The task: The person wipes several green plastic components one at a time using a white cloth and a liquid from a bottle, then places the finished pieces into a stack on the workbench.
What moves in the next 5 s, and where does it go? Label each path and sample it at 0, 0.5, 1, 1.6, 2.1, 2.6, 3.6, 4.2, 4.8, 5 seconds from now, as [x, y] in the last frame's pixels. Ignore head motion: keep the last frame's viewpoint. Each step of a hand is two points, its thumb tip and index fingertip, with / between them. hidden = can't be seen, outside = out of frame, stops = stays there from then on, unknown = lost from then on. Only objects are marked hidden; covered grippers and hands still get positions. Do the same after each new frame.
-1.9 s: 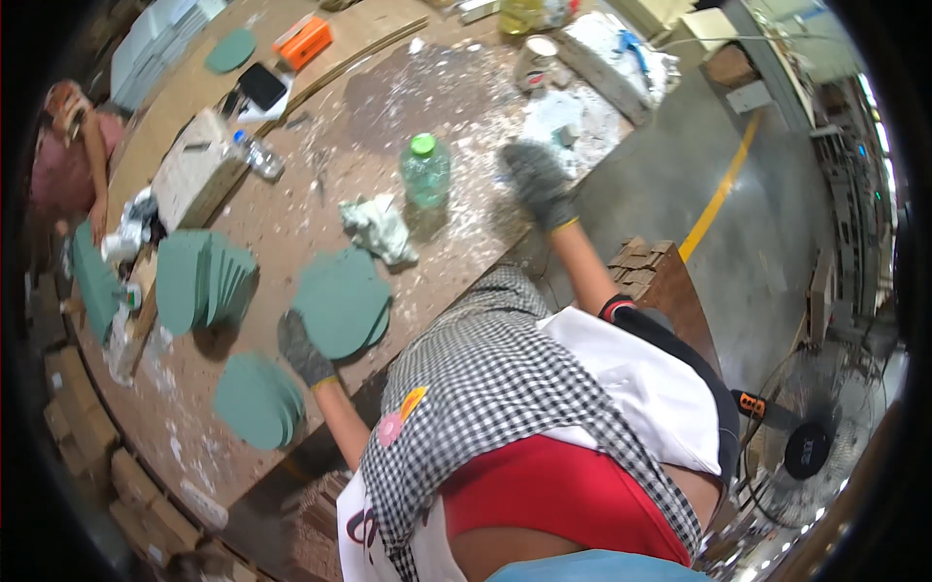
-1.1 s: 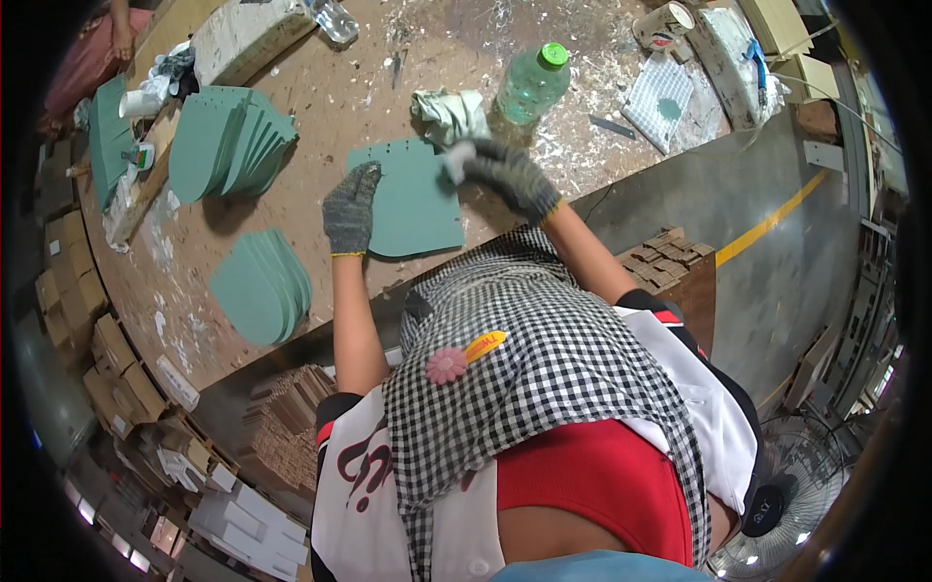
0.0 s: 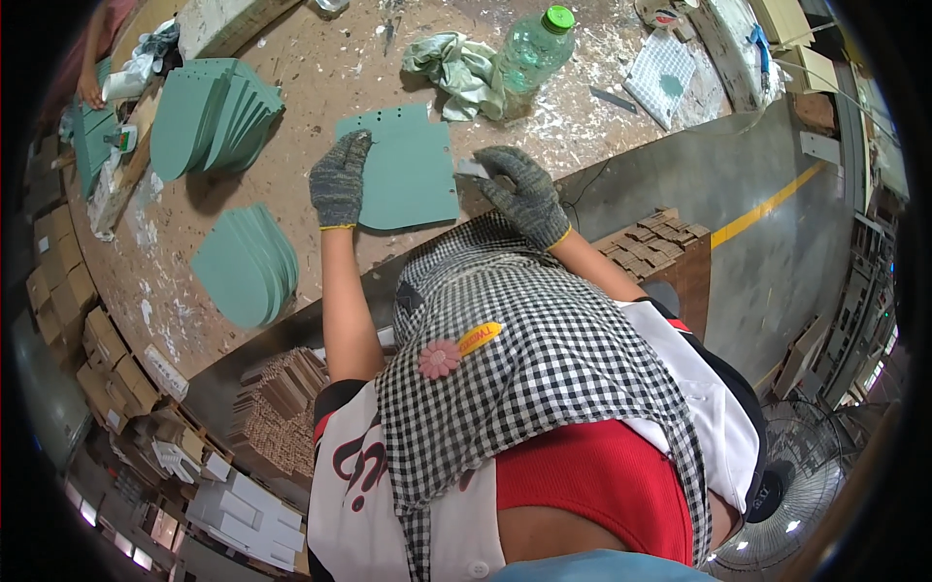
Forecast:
green rounded plastic plate: [405, 178] [403, 176] [400, 171] [399, 169] [414, 170] [413, 173] [360, 185] [342, 195] [349, 129] [366, 140]
white cloth: [457, 74] [457, 74] [457, 74] [457, 74] [457, 74] [457, 74] [457, 74] [414, 45] [406, 105] [382, 134]
small gray block: [470, 169] [465, 177] [514, 177] [498, 185] [492, 200] [500, 210] hidden [669, 60] stops
left hand: [362, 144]/[360, 137] [364, 141]/[359, 136] [309, 121]/[357, 138] [328, 128]/[353, 141] [364, 148]/[355, 145] [366, 149]/[359, 140] [305, 208]/[304, 194] [306, 226]/[296, 224] [305, 187]/[283, 174] [386, 170]/[357, 146]
right hand: [483, 187]/[480, 157] [474, 197]/[473, 170] [517, 191]/[519, 167] [502, 194]/[502, 168] [505, 215]/[502, 189] [504, 230]/[494, 202] [619, 64]/[626, 47] [424, 55]/[422, 34] [407, 12]/[390, 34] [342, 53]/[348, 61]

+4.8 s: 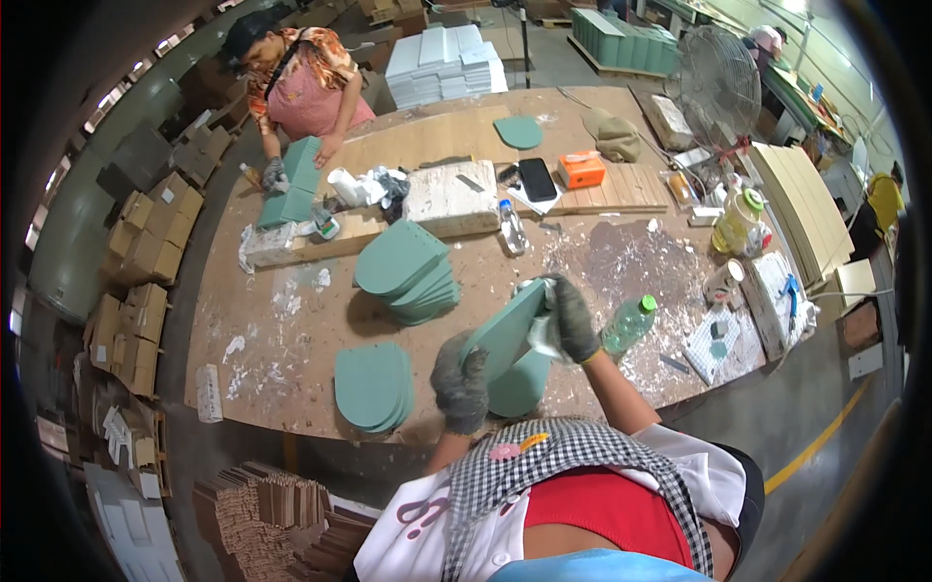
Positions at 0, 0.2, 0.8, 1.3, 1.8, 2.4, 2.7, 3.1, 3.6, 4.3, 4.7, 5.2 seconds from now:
green rounded plastic plate: [504, 332] [512, 342] [451, 340] [349, 373] [370, 379] [360, 378] stops
white cloth: [546, 329] [541, 335] [482, 323] [519, 369] [444, 408] [564, 356] [483, 357] [489, 392] [496, 381] [505, 363] [492, 352] [510, 331]
left hand: [479, 346]/[465, 334] [518, 363]/[505, 343] [429, 333]/[420, 331] [317, 348]/[314, 340] [338, 359]/[333, 353] [465, 396]/[451, 378] [481, 395]/[468, 377] stops
right hand: [559, 274]/[545, 284] [527, 286]/[525, 292] [498, 293]/[493, 284] [515, 370]/[521, 368] [412, 380]/[421, 373] [575, 329]/[558, 332] [483, 363]/[472, 346] [502, 412]/[486, 393] [504, 404]/[497, 376] [509, 382]/[508, 369] [493, 375]/[493, 361] [511, 367]/[514, 349]

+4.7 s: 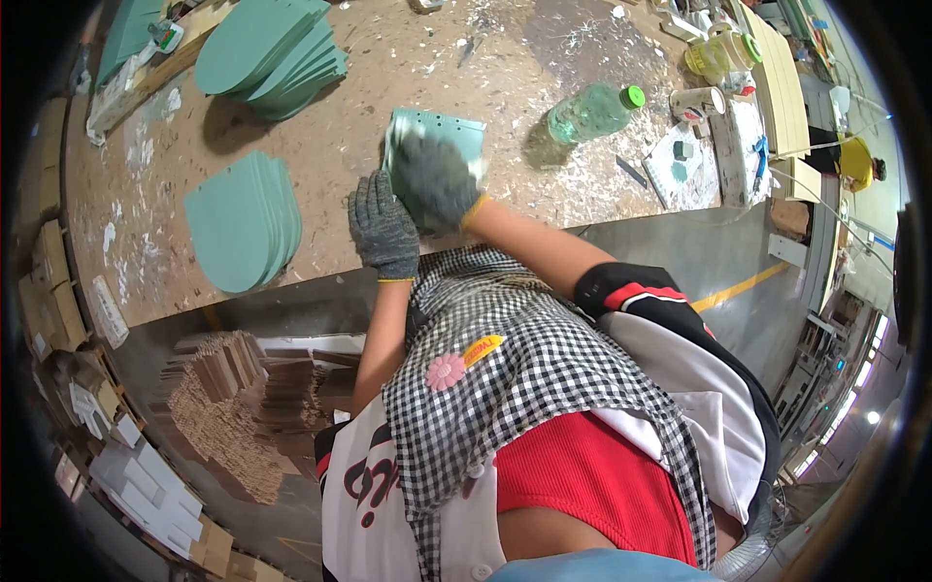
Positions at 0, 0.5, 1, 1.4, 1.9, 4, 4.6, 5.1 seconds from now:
white cloth: [406, 141] [431, 111] [429, 175] [438, 174] [636, 79] [449, 165] [464, 114] [461, 114]
left hand: [396, 201]/[383, 176] [397, 198]/[382, 174] [398, 197]/[385, 171] [397, 198]/[383, 172] [431, 203]/[393, 163] [404, 133]/[381, 118] stops
right hand: [409, 171]/[407, 153] [432, 160]/[436, 135] [427, 194]/[431, 177] [434, 191]/[445, 173] [605, 88]/[621, 65] [459, 190]/[449, 156] [469, 134]/[469, 105] [471, 148]/[468, 113]

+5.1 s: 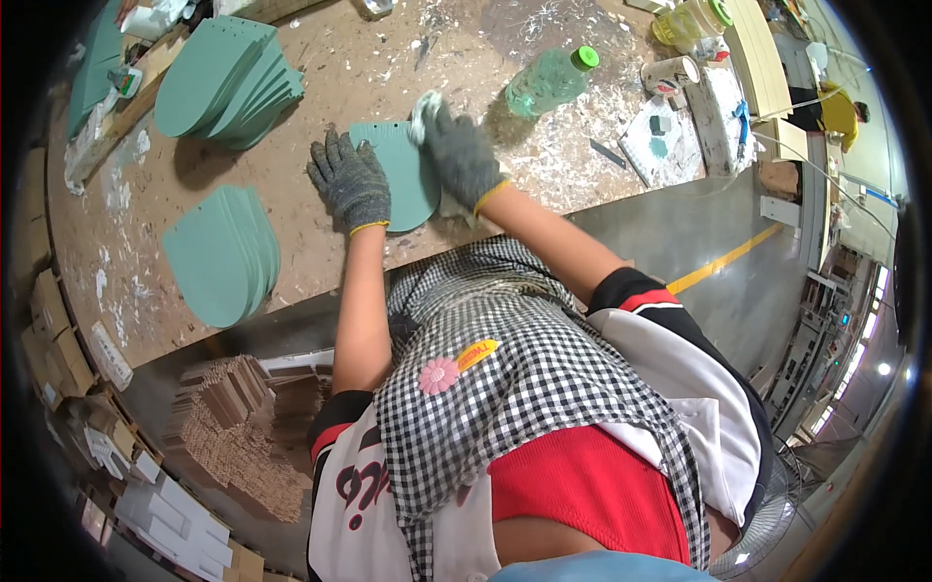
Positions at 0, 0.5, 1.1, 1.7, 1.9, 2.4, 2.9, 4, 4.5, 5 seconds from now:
white cloth: [425, 116] [426, 146] [406, 150] [400, 115] [402, 156] [375, 159] [383, 166] [452, 154] [443, 165] [445, 162]
left hand: [364, 144]/[340, 133] [367, 145]/[344, 133] [361, 144]/[345, 131] [357, 145]/[348, 134] [356, 149]/[347, 137] [370, 206]/[348, 187] [370, 202]/[350, 181] [409, 132]/[400, 115] stops
right hand: [440, 149]/[433, 114] [424, 186]/[413, 161] [402, 202]/[386, 174] [393, 137]/[389, 108] [397, 209]/[377, 179] [380, 174]/[368, 146] [380, 212]/[354, 185] [451, 113]/[463, 111] [432, 128]/[448, 127] [431, 112]/[444, 116]

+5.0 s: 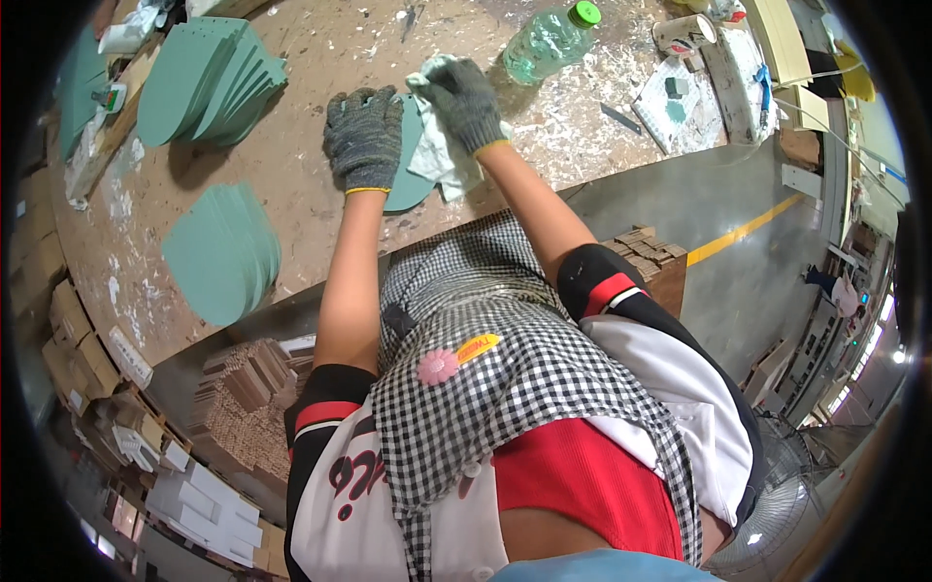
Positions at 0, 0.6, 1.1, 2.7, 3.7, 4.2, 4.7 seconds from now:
green rounded plastic plate: [405, 153] [400, 155] [425, 176] [428, 183] [456, 160] [448, 143] [483, 138]
white cloth: [438, 138] [436, 220] [512, 175] [554, 35] [615, 99] [581, 23] [483, 116]
clear green bottle with green cap: [549, 44] [549, 44] [549, 44] [536, 49] [606, 29] [554, 27] [565, 21]
left hand: [394, 105]/[385, 92] [380, 117]/[358, 102] [407, 198]/[392, 175] [417, 218]/[406, 193] [459, 186]/[446, 163] [456, 170]/[435, 144] [475, 168]/[459, 146]
right hand: [417, 88]/[433, 90] [430, 199]/[455, 166] [476, 157]/[458, 131] [552, 1]/outside [602, 71]/[617, 52] outside [473, 100]/[467, 87]

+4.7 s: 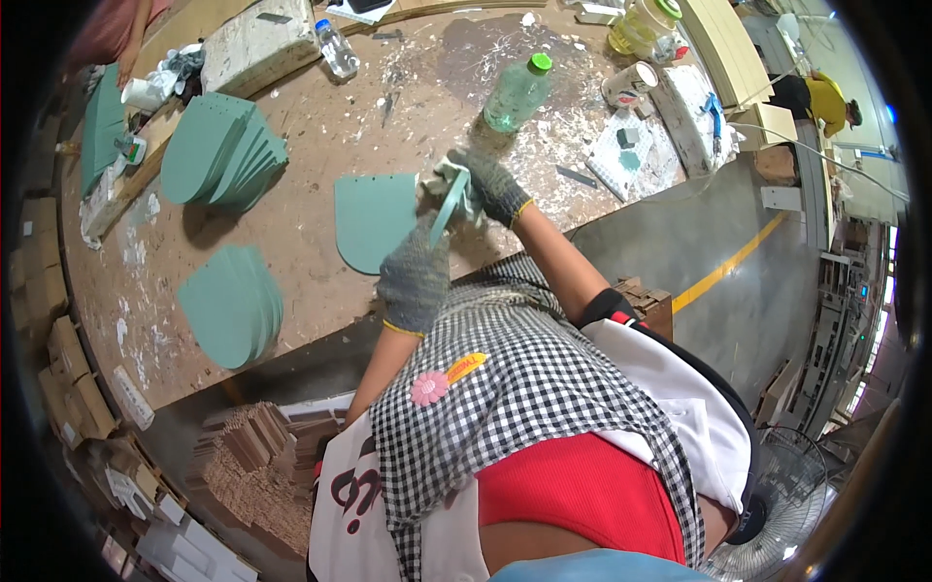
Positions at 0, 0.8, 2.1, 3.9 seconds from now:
green rounded plastic plate: [449, 208] [435, 230] [431, 247] [396, 242]
white cloth: [449, 189] [442, 219] [457, 218] [573, 142]
clear green bottle with green cap: [518, 93] [518, 93] [518, 93] [608, 101]
left hand: [442, 235]/[429, 217] [426, 259]/[413, 238] [425, 267]/[409, 247] [401, 258]/[386, 252]
right hand: [439, 177]/[434, 165] [435, 202]/[423, 203] [446, 191]/[445, 182] [565, 116]/[566, 108]

